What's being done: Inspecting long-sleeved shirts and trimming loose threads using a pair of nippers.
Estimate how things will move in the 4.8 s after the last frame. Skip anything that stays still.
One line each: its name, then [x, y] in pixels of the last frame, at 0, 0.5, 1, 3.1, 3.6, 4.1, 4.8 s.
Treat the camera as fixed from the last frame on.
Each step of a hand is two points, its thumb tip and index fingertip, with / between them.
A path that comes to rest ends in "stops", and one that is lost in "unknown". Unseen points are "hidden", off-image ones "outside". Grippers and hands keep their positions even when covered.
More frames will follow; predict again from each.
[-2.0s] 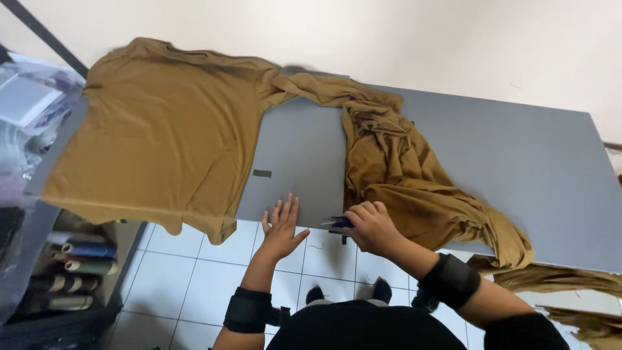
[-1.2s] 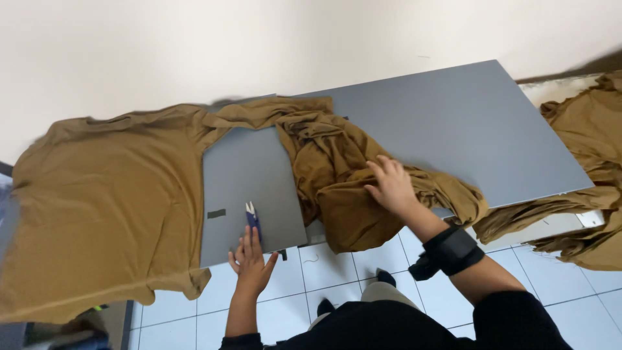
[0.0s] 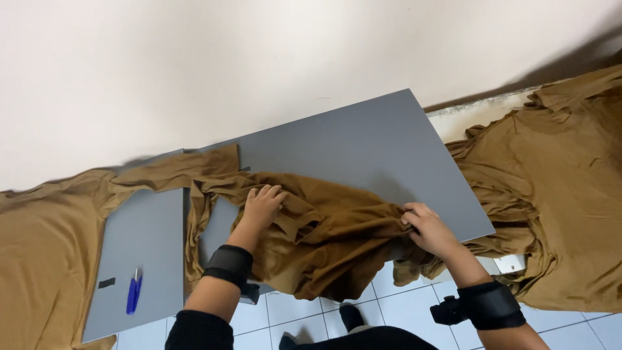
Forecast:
brown long-sleeved shirt: [326, 233] [344, 257] outside [290, 253] [271, 265] [247, 278] [287, 265]
left hand: [277, 205]/[285, 192] [247, 222]/[241, 205] [88, 283]/[94, 290] [30, 261]/[39, 261] unknown
right hand: [411, 234]/[404, 222] [453, 231]/[452, 220] [502, 283]/[472, 282] unknown

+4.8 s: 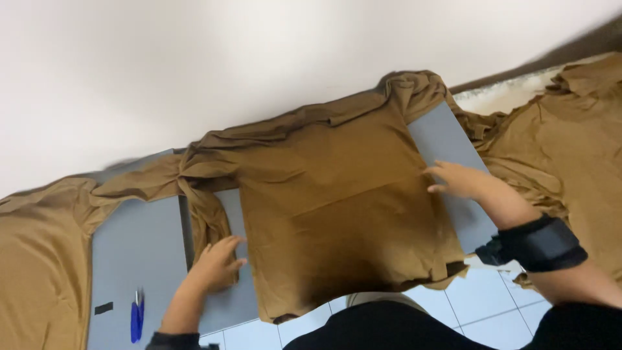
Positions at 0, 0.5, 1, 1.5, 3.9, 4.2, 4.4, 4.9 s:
brown long-sleeved shirt: [340, 204] [340, 204] [353, 220] [356, 217] hidden [361, 200] [345, 169] [347, 189]
left hand: [244, 261]/[243, 237] [288, 323]/[279, 320] [295, 329]/[296, 319] [265, 333]/[262, 334] unknown
right hand: [430, 188]/[425, 167] [488, 270]/[480, 249] [478, 269]/[477, 265] [497, 265]/[511, 252] unknown

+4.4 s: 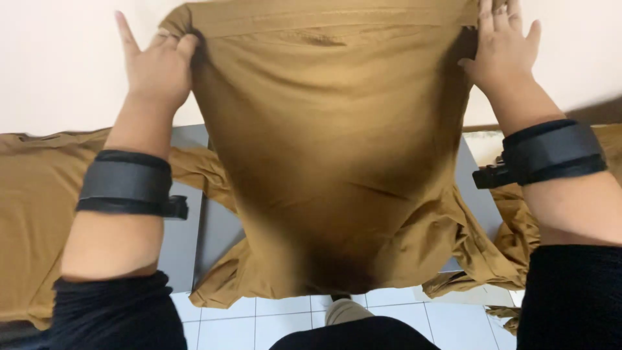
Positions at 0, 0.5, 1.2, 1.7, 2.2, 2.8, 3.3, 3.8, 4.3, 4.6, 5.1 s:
blue thread nippers: [149, 264] [149, 264] [149, 264] [149, 264] [209, 252] [209, 231] [266, 196] [337, 209] [331, 204] stops
brown long-sleeved shirt: [335, 160] [339, 188] [376, 171] [374, 167] [364, 190] [361, 176] [360, 175] [373, 182] [381, 176] [381, 176] [371, 174]
left hand: [185, 63]/[191, 56] [242, 225]/[244, 208] [219, 248]/[218, 243] [231, 264]/[215, 271] [237, 270]/[223, 252] [236, 265]/[224, 267] [229, 263]/[215, 271] [221, 273]/[204, 287] [270, 239]/[266, 229] [308, 214]/[312, 202] [314, 213]/[313, 207]
right hand: [458, 68]/outside [399, 176]/[389, 144] [434, 171]/[421, 143] [271, 210]/[259, 199] [200, 248]/[205, 240] [222, 236]/[216, 224] [278, 202]/[278, 195] [335, 226]/[339, 208] [333, 228]/[335, 204] stops

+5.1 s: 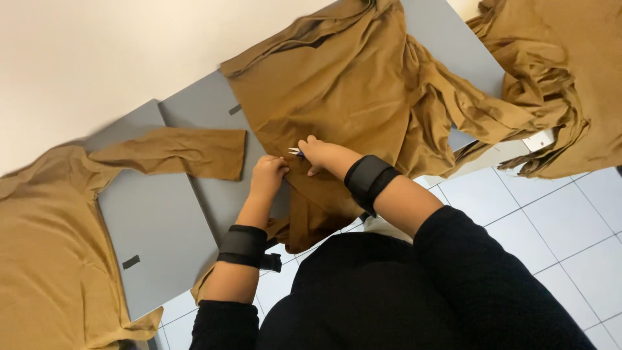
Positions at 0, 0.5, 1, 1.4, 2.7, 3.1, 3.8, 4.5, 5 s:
blue thread nippers: [298, 153] [300, 155] [300, 156] [310, 149] [336, 159] [366, 139] [542, 171] [552, 129] [553, 103]
brown long-sleeved shirt: [326, 107] [322, 117] [326, 121] [326, 121] [326, 121] [326, 121] [326, 121] [397, 112] [348, 122]
left hand: [286, 168]/[284, 163] [277, 167]/[275, 165] [255, 165]/[255, 164] [241, 163]/[242, 163] [159, 243]/[157, 241] [164, 331]/[162, 333] [245, 310]/[234, 296] outside/[78, 325] [250, 248]/[238, 226]
right hand: [312, 177]/[304, 149] [313, 180]/[304, 151] [300, 172]/[304, 153] [314, 158]/[318, 146] [343, 168]/[334, 158] [371, 149]/[363, 135] [534, 179]/[543, 162] [526, 138]/[547, 103] [536, 107]/[547, 100]

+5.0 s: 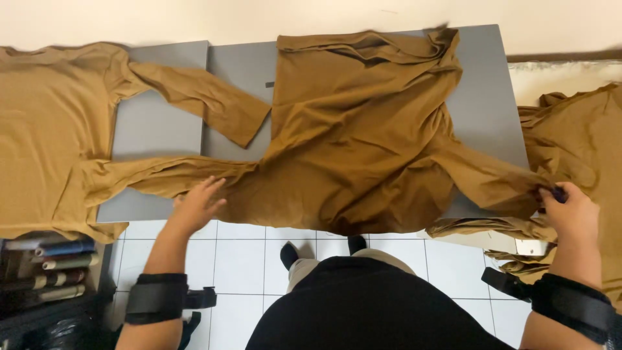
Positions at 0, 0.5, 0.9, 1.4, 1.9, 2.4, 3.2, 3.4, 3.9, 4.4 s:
blue thread nippers: [557, 192] [593, 210] [543, 199] [549, 193] [548, 192] [550, 165] [245, 196] [254, 190] [405, 164] [509, 239]
brown long-sleeved shirt: [360, 131] [371, 135] [379, 134] [388, 133] [394, 130] [392, 133] [384, 139] stops
left hand: [223, 204]/[221, 181] [234, 208]/[229, 178] [236, 197]/[231, 188] [193, 199]/[204, 219] [85, 238]/[93, 227] [146, 186]/[152, 178] [201, 144]/[214, 143] [209, 156]/[223, 158] [200, 233]/[198, 226] [211, 225]/[206, 216]
right hand: [540, 190]/[555, 189] [577, 203]/[593, 199] [528, 201]/[554, 196] [537, 193]/[566, 188] [536, 193]/[563, 187] [536, 166]/[556, 160] [250, 200]/[249, 195] [263, 192]/[251, 189] [395, 169]/[400, 165] [501, 261]/[509, 242]

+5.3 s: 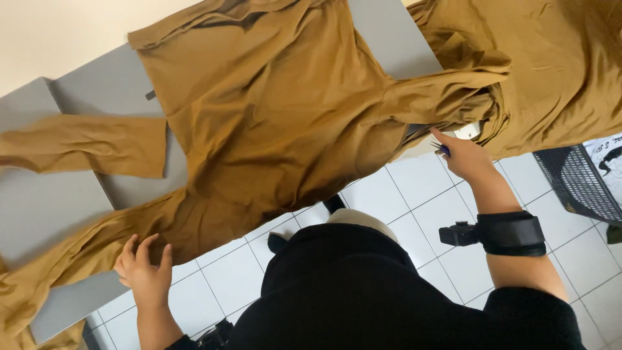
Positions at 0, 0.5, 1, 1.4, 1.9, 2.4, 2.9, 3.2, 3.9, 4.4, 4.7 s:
blue thread nippers: [442, 149] [464, 112] [504, 33] [426, 6] [370, 37] [285, 95] [273, 99] [279, 83] [289, 66] [298, 75] [297, 70]
brown long-sleeved shirt: [267, 112] [276, 114] [267, 96] [254, 73] [244, 80] [232, 77] [233, 85] [216, 90] [215, 74] [224, 73] [217, 68]
left hand: [171, 247]/[157, 239] [209, 251]/[203, 223] [137, 235]/[138, 237] [147, 188]/[125, 180] [173, 204]/[158, 191] [168, 210]/[146, 193] [184, 214]/[160, 194] [169, 214]/[153, 198] [211, 134]/[209, 119] [197, 126]/[198, 117] [207, 141]/[212, 126]
right hand: [440, 155]/[434, 128] [457, 116]/[459, 104] [498, 34]/[493, 28] [416, 14]/outside [368, 42]/[361, 32] [290, 90]/[282, 86] [273, 109]/[281, 93] [278, 89]/[275, 84] [276, 75]/[284, 84] [284, 74]/[284, 75] [282, 70]/[282, 69]

